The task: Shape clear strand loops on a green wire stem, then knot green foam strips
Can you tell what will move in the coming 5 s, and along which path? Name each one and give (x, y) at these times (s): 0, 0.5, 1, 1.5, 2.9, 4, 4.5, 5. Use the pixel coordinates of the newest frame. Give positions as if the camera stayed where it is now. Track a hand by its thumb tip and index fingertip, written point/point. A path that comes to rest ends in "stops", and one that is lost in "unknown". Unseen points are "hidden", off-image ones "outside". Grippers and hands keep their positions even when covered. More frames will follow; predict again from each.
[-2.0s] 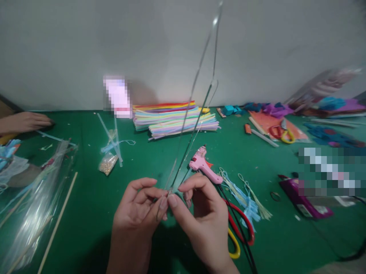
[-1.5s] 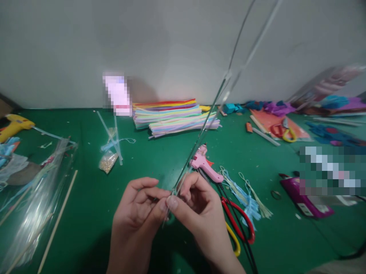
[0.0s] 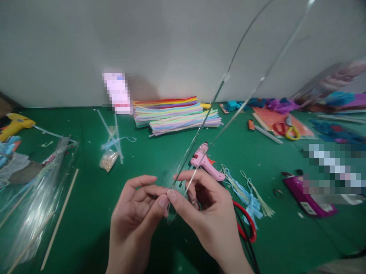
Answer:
green wire stem with clear loops: (197, 135) (197, 139) (198, 139) (199, 139) (211, 144) (234, 154) (236, 156) (208, 127)
left hand: (168, 191)/(152, 180) (168, 193)/(152, 179) (169, 195)/(153, 180) (168, 195)/(153, 179) (172, 198)/(158, 182) (172, 202)/(154, 188) (171, 202)/(154, 189) (164, 199)/(148, 182)
right hand: (171, 191)/(173, 182) (173, 190)/(171, 185) (178, 189)/(173, 187) (169, 208)/(171, 173) (174, 195)/(171, 186) (178, 193)/(180, 196) (178, 194)/(179, 196) (178, 186)/(178, 180)

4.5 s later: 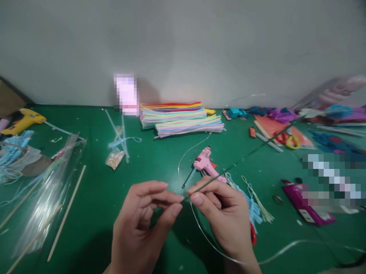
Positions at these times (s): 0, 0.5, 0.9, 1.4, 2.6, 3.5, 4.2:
green wire stem with clear loops: (242, 159) (217, 132) (193, 125) (199, 135) (194, 150) (193, 150) (194, 147)
left hand: (180, 199)/(165, 186) (174, 196)/(158, 179) (166, 192)/(151, 178) (169, 194)/(152, 183) (177, 188)/(161, 178) (177, 187)/(163, 175) (173, 184)/(158, 174)
right hand: (186, 192)/(188, 193) (186, 185)/(186, 180) (180, 196)/(180, 202) (183, 190)/(178, 185) (182, 182)/(179, 181) (183, 182)/(178, 185) (183, 180)/(174, 180)

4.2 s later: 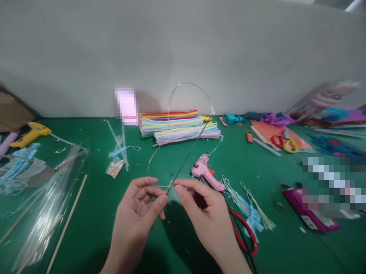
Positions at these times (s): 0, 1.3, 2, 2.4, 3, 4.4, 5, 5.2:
green wire stem with clear loops: (188, 155) (192, 151) (196, 154) (196, 153) (207, 155) (183, 150) (183, 144) (186, 144)
left hand: (168, 192)/(155, 182) (172, 198)/(158, 187) (172, 197)/(160, 187) (170, 196)/(157, 188) (178, 198)/(174, 202) (182, 207)/(174, 213) (178, 210)/(173, 214) (175, 211)/(174, 211)
right hand: (178, 187)/(170, 187) (183, 185)/(176, 195) (176, 189)/(170, 199) (177, 187)/(165, 192) (180, 187)/(176, 196) (184, 197)/(180, 197) (172, 210)/(180, 194) (175, 206)/(177, 198)

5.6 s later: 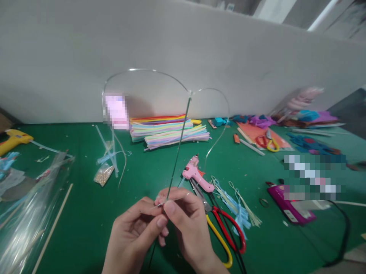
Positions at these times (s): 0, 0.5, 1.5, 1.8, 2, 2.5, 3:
green wire stem with clear loops: (178, 150) (172, 145) (168, 151) (169, 152) (164, 149) (168, 148) (177, 144)
left hand: (165, 214)/(163, 217) (165, 210)/(160, 214) (170, 210)/(165, 212) (174, 209)/(166, 214) (167, 207)/(162, 209) (170, 209)/(165, 212) (168, 213)/(169, 214)
right hand: (165, 204)/(168, 203) (171, 202)/(161, 196) (163, 194)/(160, 200) (165, 194)/(163, 201) (160, 200)/(156, 195) (165, 202)/(162, 197) (166, 204)/(167, 205)

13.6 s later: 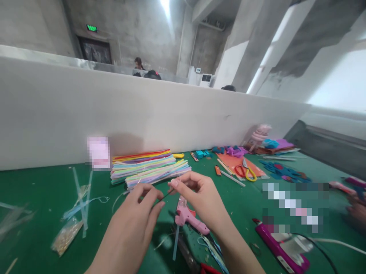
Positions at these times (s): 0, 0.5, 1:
green wire stem with clear loops: (147, 208) (131, 187) (125, 198)
pink glue gun: (188, 217) (188, 217) (195, 205)
left hand: (157, 200)/(164, 201) (135, 196)/(146, 190) (118, 216)/(141, 200)
right hand: (169, 180)/(171, 188) (192, 214)/(190, 205) (196, 210)/(192, 211)

